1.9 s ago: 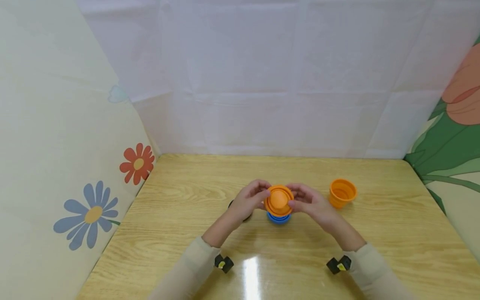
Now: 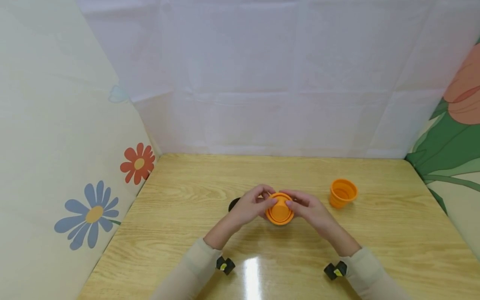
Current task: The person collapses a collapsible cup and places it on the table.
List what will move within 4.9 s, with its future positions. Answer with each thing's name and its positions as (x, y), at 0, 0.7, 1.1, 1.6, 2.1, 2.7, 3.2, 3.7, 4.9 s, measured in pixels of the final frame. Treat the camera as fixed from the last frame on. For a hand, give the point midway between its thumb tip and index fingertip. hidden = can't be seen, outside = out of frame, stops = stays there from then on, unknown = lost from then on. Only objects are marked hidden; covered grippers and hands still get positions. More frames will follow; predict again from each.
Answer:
orange collapsible cup: (280, 209) (281, 214) (282, 210) (282, 211) (283, 211) (285, 207) (287, 205) (294, 210) (307, 214)
left hand: (261, 196) (262, 203) (264, 196) (262, 200) (262, 201) (263, 200) (267, 204) (272, 213) (281, 208)
right hand: (267, 195) (266, 199) (269, 195) (271, 199) (275, 199) (281, 200) (283, 201) (283, 201) (298, 201)

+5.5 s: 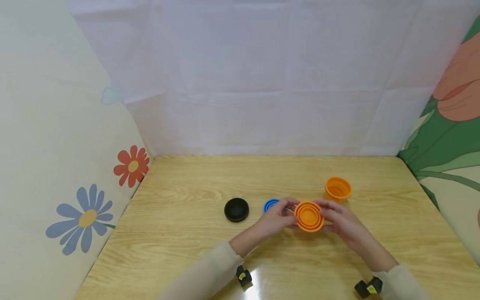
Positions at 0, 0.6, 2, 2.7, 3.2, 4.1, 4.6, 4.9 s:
orange collapsible cup: (309, 217) (316, 219) (321, 221) (325, 225) stops
orange collapsible cup: (337, 190) (337, 190) (337, 190) (337, 190) (337, 190) (337, 191) (330, 194) (321, 198)
left hand: (283, 211) (291, 211) (294, 211) (294, 196) (305, 186) (314, 186) (310, 185) (303, 186)
right hand: (300, 203) (307, 206) (315, 211) (334, 203) (336, 190) (326, 194) (320, 186) (312, 188)

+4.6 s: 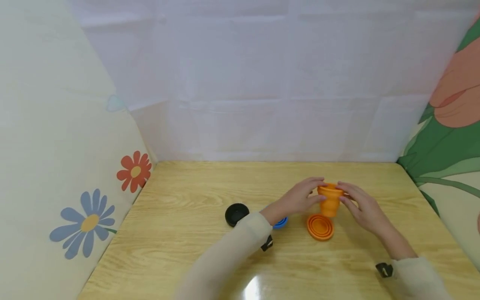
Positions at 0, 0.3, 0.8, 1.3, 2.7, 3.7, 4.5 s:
orange collapsible cup: (330, 199) (320, 203) (305, 210) (291, 219) (284, 220) (283, 210) (280, 206)
left hand: (310, 190) (303, 192) (287, 198) (272, 205) (260, 211) (261, 205) (257, 201)
right hand: (320, 191) (312, 193) (295, 199) (280, 208) (273, 208) (274, 201) (271, 201)

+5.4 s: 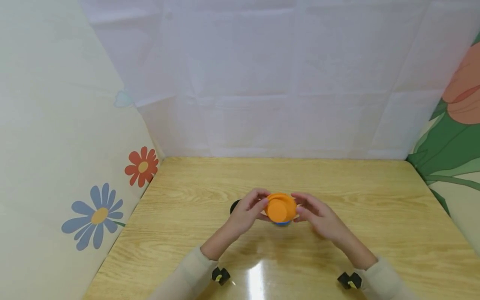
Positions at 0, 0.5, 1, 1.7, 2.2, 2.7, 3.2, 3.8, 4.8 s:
orange collapsible cup: (281, 208) (280, 214) (284, 218) (285, 220) (286, 216) (286, 216) (285, 223) (287, 215) (287, 207)
left hand: (256, 197) (256, 208) (266, 206) (266, 208) (265, 206) (266, 208) (266, 217) (267, 208) (265, 199)
right hand: (276, 201) (273, 203) (273, 203) (273, 204) (274, 201) (274, 203) (269, 213) (274, 205) (277, 198)

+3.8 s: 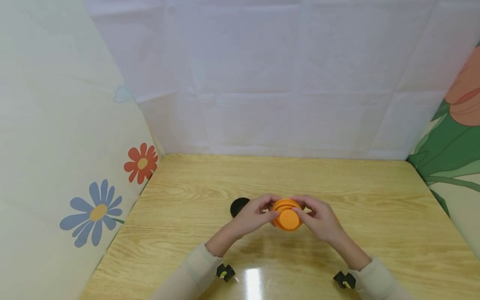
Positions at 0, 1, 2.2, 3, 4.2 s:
orange collapsible cup: (287, 214) (287, 206) (287, 201) (285, 201) (283, 218)
left hand: (267, 206) (266, 198) (267, 195) (260, 195) (263, 208)

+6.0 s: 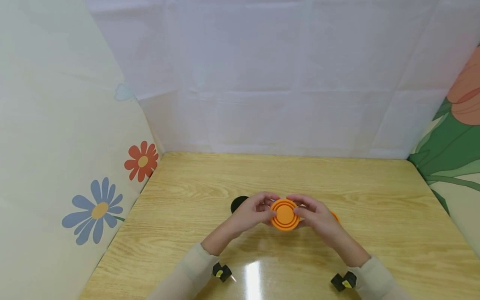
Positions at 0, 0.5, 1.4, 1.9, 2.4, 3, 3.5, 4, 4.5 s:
orange collapsible cup: (285, 215) (284, 216) (281, 205) (284, 208) (288, 210) (291, 201) (289, 187) (287, 183) (286, 183)
left hand: (263, 206) (262, 207) (260, 202) (262, 206) (266, 213) (264, 191) (266, 182) (264, 179) (264, 179)
right hand: (273, 202) (274, 204) (277, 200) (275, 202) (277, 201) (282, 190) (280, 179) stops

